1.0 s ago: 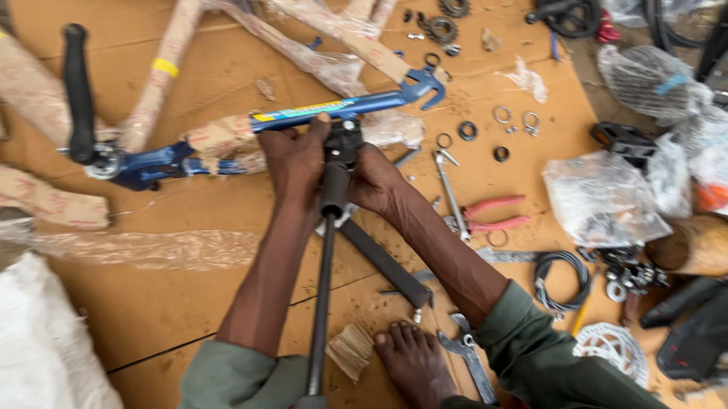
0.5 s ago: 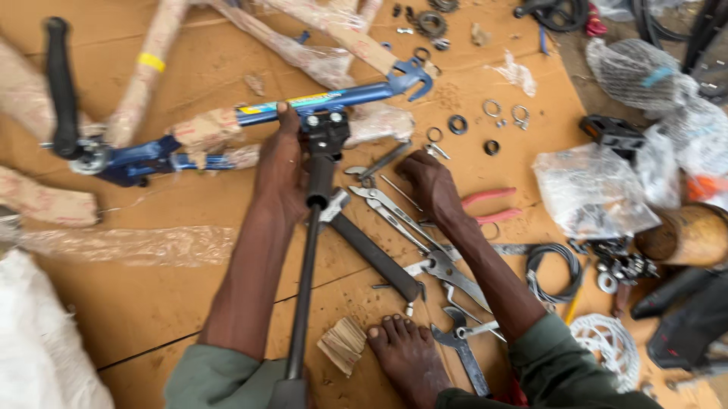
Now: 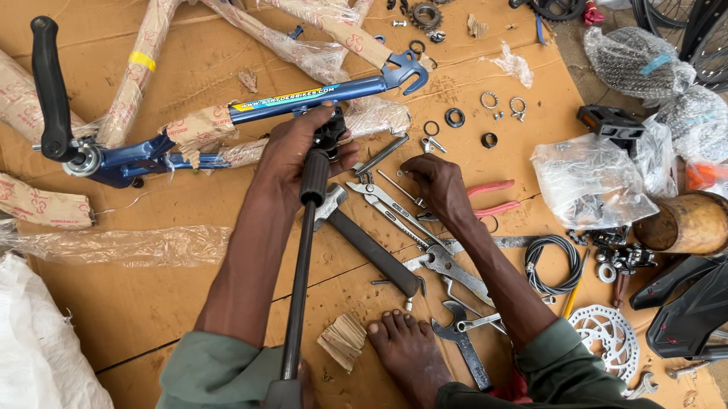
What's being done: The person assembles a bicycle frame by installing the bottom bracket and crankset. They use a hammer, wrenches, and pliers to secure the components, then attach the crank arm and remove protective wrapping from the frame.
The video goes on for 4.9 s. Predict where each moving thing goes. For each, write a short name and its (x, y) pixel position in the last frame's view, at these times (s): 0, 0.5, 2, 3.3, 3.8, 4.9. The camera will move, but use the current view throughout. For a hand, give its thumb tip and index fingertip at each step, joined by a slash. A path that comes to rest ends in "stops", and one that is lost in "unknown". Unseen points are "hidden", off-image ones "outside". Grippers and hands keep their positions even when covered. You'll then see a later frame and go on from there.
black bicycle kickstand: (312, 202) (315, 202) (328, 202) (332, 201) stops
right hand: (411, 175)/(405, 167) (401, 177)/(401, 174) (340, 136)/(338, 133) (340, 137)/(340, 131) (340, 136)/(341, 130) (341, 117)/(346, 135)

